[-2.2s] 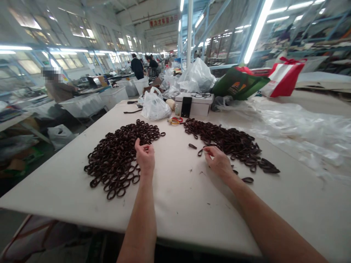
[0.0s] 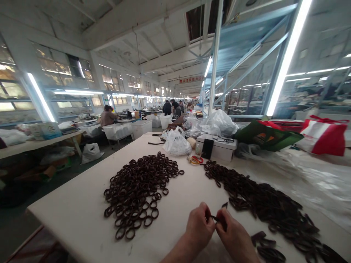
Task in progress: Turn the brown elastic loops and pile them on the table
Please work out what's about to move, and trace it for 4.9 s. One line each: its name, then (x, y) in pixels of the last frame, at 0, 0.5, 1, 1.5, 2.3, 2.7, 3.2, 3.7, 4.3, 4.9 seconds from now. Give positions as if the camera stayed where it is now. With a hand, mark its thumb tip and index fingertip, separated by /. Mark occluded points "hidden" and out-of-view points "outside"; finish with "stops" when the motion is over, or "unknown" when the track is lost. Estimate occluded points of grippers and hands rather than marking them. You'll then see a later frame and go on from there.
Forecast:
brown elastic loop: (225, 205) (225, 205) (227, 211) (229, 216) (219, 216) (222, 220) (219, 215) (219, 220) (220, 220) (225, 219)
left hand: (208, 219)/(208, 218) (209, 221)/(211, 215) (162, 182)/(155, 176) (202, 208)/(199, 192) (217, 220)/(213, 223) (217, 217)/(212, 219) (216, 219)/(213, 220) (209, 220)/(209, 221) (215, 219)/(212, 221) (214, 222)/(213, 216)
right hand: (219, 221)/(218, 222) (218, 222)/(215, 222) (228, 217)/(217, 204) (231, 220)/(224, 217) (219, 231)/(211, 210) (215, 230)/(209, 216) (217, 220)/(213, 219) (221, 223)/(217, 224) (222, 222)/(223, 224) (226, 220)/(225, 218)

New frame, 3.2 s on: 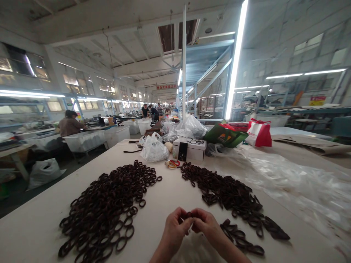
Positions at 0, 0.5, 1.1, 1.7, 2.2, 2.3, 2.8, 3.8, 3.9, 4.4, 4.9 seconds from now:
brown elastic loop: (189, 216) (190, 220) (190, 220) (195, 217) (190, 216) (173, 201) hidden hidden hidden hidden hidden
brown elastic loop: hidden hidden hidden hidden hidden hidden (218, 219) (190, 217) (190, 217) (193, 217) (188, 215)
left hand: (191, 219)/(188, 221) (185, 222)/(185, 223) (190, 220)/(188, 222) (189, 223)/(188, 217) (190, 219)/(188, 222) (174, 205)/(173, 206) (181, 211)/(179, 199) (190, 221)/(190, 222) (189, 219)/(189, 220) (188, 213)/(187, 219) (192, 221)/(187, 219)
right hand: (192, 220)/(189, 220) (195, 222)/(192, 224) (196, 221)/(196, 222) (199, 218)/(199, 216) (194, 216)/(194, 214) (202, 216)/(202, 211) (219, 215)/(218, 217) (193, 220)/(190, 211) (192, 225)/(188, 209) (191, 221)/(186, 212) (191, 217)/(189, 215)

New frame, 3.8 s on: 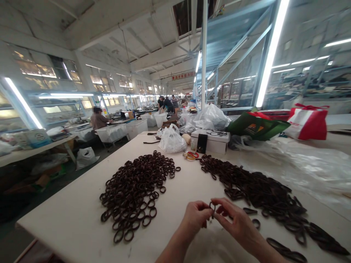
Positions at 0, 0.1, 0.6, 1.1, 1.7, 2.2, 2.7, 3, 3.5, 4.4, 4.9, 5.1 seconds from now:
brown elastic loop: (212, 210) (211, 210) (215, 210) (210, 207) (215, 215) (210, 212) (213, 214) (214, 211) (197, 197) hidden hidden hidden
brown elastic loop: hidden hidden hidden hidden hidden hidden hidden hidden hidden hidden (228, 201) (216, 213)
left hand: (212, 213)/(212, 214) (211, 211)/(211, 212) (210, 206)/(209, 211) (214, 214)/(209, 211) (213, 219)/(213, 217) (204, 209)/(206, 209) (211, 213)/(210, 213) (213, 214)/(212, 211) (194, 196)/(192, 195) (172, 183)/(162, 176) (200, 202)/(195, 188) (215, 214)/(217, 207)
right hand: (215, 213)/(211, 203) (215, 218)/(209, 202) (213, 213)/(207, 204) (213, 209)/(211, 207) (213, 216)/(209, 212) (215, 216)/(214, 218) (217, 215)/(219, 218) (220, 213)/(220, 215) (219, 209)/(217, 208) (245, 212)/(234, 207) (225, 204)/(224, 201) (217, 209)/(218, 209)

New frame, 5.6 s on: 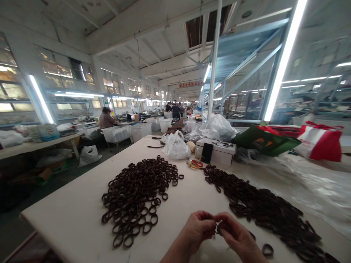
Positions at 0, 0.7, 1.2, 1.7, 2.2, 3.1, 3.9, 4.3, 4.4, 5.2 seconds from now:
brown elastic loop: (217, 227) (222, 233) (220, 234) (218, 226) (217, 230) (197, 203) hidden hidden hidden hidden
brown elastic loop: hidden hidden hidden hidden hidden hidden (241, 224) (223, 227) (223, 227) (215, 226)
left hand: (216, 224)/(214, 220) (221, 238)/(221, 235) (220, 231)/(217, 232) (211, 230)/(214, 229) (215, 231)/(214, 229) (197, 205)/(195, 205) (209, 220)/(206, 204) (221, 235)/(220, 232) (221, 237)/(221, 235) (211, 226)/(212, 226)
right hand: (220, 229)/(215, 221) (220, 239)/(214, 229) (222, 230)/(218, 227) (224, 229)/(223, 233) (222, 232)/(223, 237) (236, 220)/(237, 221) (243, 224)/(240, 223) (223, 224)/(219, 219) (222, 224)/(219, 221) (219, 230)/(218, 235)

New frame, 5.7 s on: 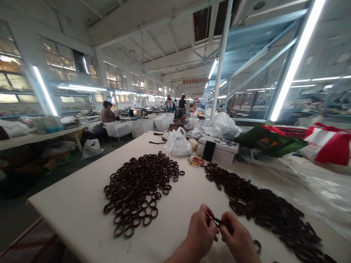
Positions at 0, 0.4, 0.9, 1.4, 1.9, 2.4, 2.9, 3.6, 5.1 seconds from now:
brown elastic loop: (217, 221) (222, 224) (200, 201) hidden hidden hidden hidden hidden hidden
brown elastic loop: hidden hidden hidden hidden (248, 221) (219, 223) (216, 225) (220, 238) (220, 228)
left hand: (214, 223)/(214, 217) (220, 230)/(220, 228) (201, 205)/(198, 208) (196, 201)/(194, 194) (216, 227)/(217, 224) (219, 221)/(217, 219) (220, 223)/(212, 225) (217, 240)/(217, 239) (220, 232)/(215, 231)
right hand: (222, 224)/(225, 228) (225, 224)/(227, 227) (229, 219)/(229, 218) unknown

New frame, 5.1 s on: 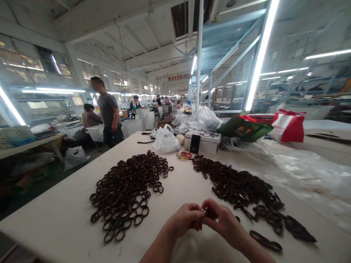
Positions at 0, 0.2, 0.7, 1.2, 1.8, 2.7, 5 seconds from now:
brown elastic loop: (205, 213) (205, 217) (207, 215) (202, 211) (203, 211) (197, 206) hidden
left hand: (204, 215)/(202, 216) (205, 212)/(200, 215) (206, 222)/(204, 218) (196, 212)/(197, 209) (202, 213)/(200, 211) (193, 203)/(194, 204) unknown
right hand: (202, 218)/(204, 215) (206, 214)/(206, 216) (209, 213)/(208, 216) (208, 217)/(205, 218) (207, 213)/(209, 214) (202, 213)/(199, 209) unknown

